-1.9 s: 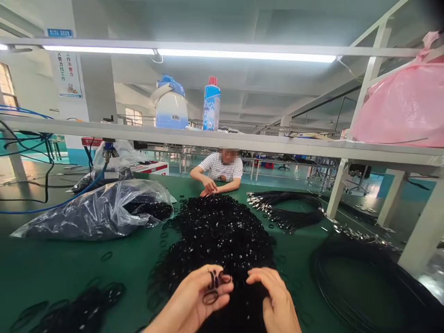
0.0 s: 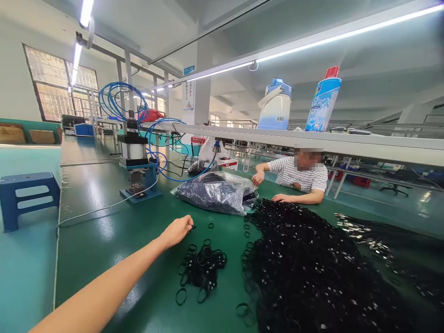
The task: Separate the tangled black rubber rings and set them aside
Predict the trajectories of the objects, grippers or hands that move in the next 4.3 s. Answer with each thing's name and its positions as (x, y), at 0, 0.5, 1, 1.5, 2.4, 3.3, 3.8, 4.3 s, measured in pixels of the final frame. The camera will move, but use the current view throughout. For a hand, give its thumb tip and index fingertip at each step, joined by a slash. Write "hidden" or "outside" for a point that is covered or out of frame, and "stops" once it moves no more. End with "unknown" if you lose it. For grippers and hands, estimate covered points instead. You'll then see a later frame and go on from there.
small tangle of black rubber rings: (211, 225) (251, 254) (357, 332) outside outside outside outside hidden
left hand: (196, 228)/(196, 225) (224, 223)/(223, 219) outside/(357, 328) (363, 326)/(350, 324) outside (357, 324)/outside (341, 316)/(343, 318) (324, 312)/(346, 302)

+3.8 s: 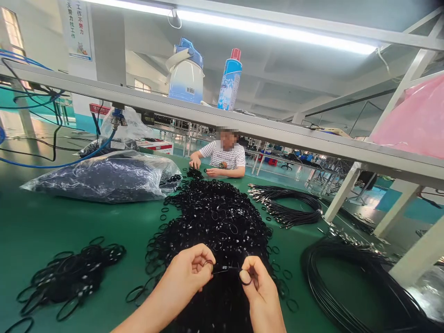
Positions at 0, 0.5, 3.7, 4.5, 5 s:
bunch of tangled black rubber rings: hidden hidden (184, 236) (216, 252) (216, 251)
left hand: (212, 267)/(214, 268) (199, 271)/(219, 254) (190, 223)/(196, 220) (224, 241)/(223, 255) (220, 239)/(220, 247)
right hand: (243, 268)/(244, 277) (264, 277)/(247, 266) unknown

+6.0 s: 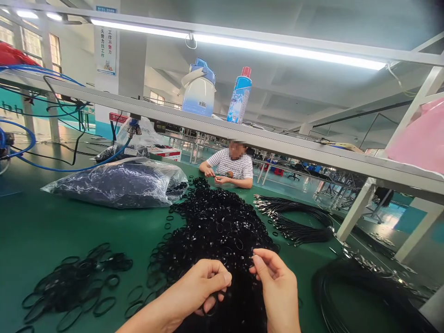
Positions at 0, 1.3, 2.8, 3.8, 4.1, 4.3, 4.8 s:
bunch of tangled black rubber rings: (216, 298) (223, 273) (225, 274) (220, 264) (223, 271) (224, 278) (232, 268)
left hand: (234, 272)/(226, 287) (228, 261)/(227, 268) (229, 271)/(228, 256) (219, 281)/(227, 253) (229, 283)/(229, 247) (228, 293)/(231, 250) (232, 272)/(231, 269)
right hand: (252, 256)/(251, 253) (239, 275)/(235, 276) (230, 284)/(228, 287) (248, 274)/(247, 262) (248, 272)/(241, 258) (236, 280)/(227, 277) (244, 268)/(239, 277)

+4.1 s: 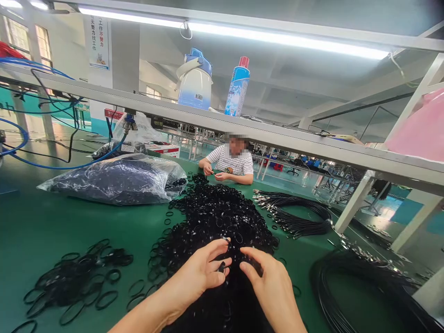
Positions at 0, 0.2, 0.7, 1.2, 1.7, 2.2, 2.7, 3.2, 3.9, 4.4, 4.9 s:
bunch of tangled black rubber rings: (222, 265) (223, 271) (231, 261) (222, 254) (226, 263) (228, 267) (214, 251) hidden hidden hidden hidden
bunch of tangled black rubber rings: hidden hidden hidden hidden hidden hidden hidden hidden hidden (117, 269) (179, 268)
left hand: (228, 275)/(228, 241) (228, 285)/(230, 244) (231, 265)/(230, 262) (226, 255)/(225, 254) (228, 259)/(225, 269) (229, 261)/(228, 272) (215, 255)/(214, 262) (212, 260)/(215, 268) (176, 235)/(185, 235) (119, 273)/(127, 272) (184, 255)/(188, 258)
right hand: (247, 265)/(240, 251) (235, 272)/(226, 270) (243, 261)/(239, 269) (255, 256)/(250, 257) (235, 263)/(229, 262) (231, 264)/(230, 276) (250, 257)/(250, 270) (253, 259)/(247, 261) unknown

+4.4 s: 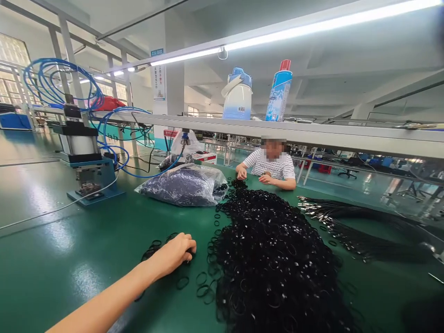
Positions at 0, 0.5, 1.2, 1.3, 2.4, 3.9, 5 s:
bunch of tangled black rubber rings: (189, 253) (241, 263) (294, 270) (289, 267) (285, 262) (286, 260) (293, 270)
left hand: (190, 257)/(195, 258) (244, 252)/(247, 255) (301, 261)/(298, 269) (296, 258)/(294, 266) (284, 248)/(282, 260) (284, 253)/(283, 266) (289, 270)/(292, 280)

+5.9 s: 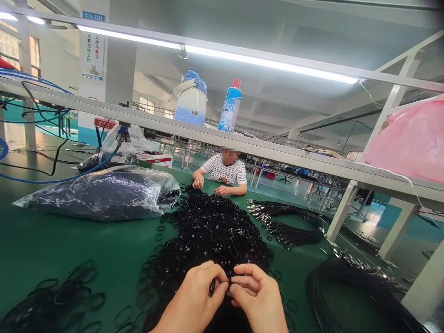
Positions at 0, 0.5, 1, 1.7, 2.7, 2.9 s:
bunch of tangled black rubber rings: (230, 282) (228, 282) (225, 284) (226, 289) (216, 310) (214, 314)
left hand: (222, 283)/(226, 293) (221, 285)/(226, 295) (216, 289)/(220, 298) (220, 282)/(222, 293) (211, 257)/(214, 264) (212, 260)/(216, 265)
right hand: (230, 286)/(234, 273) (231, 286)/(230, 272) (230, 288)/(227, 279) (229, 289)/(229, 280) unknown

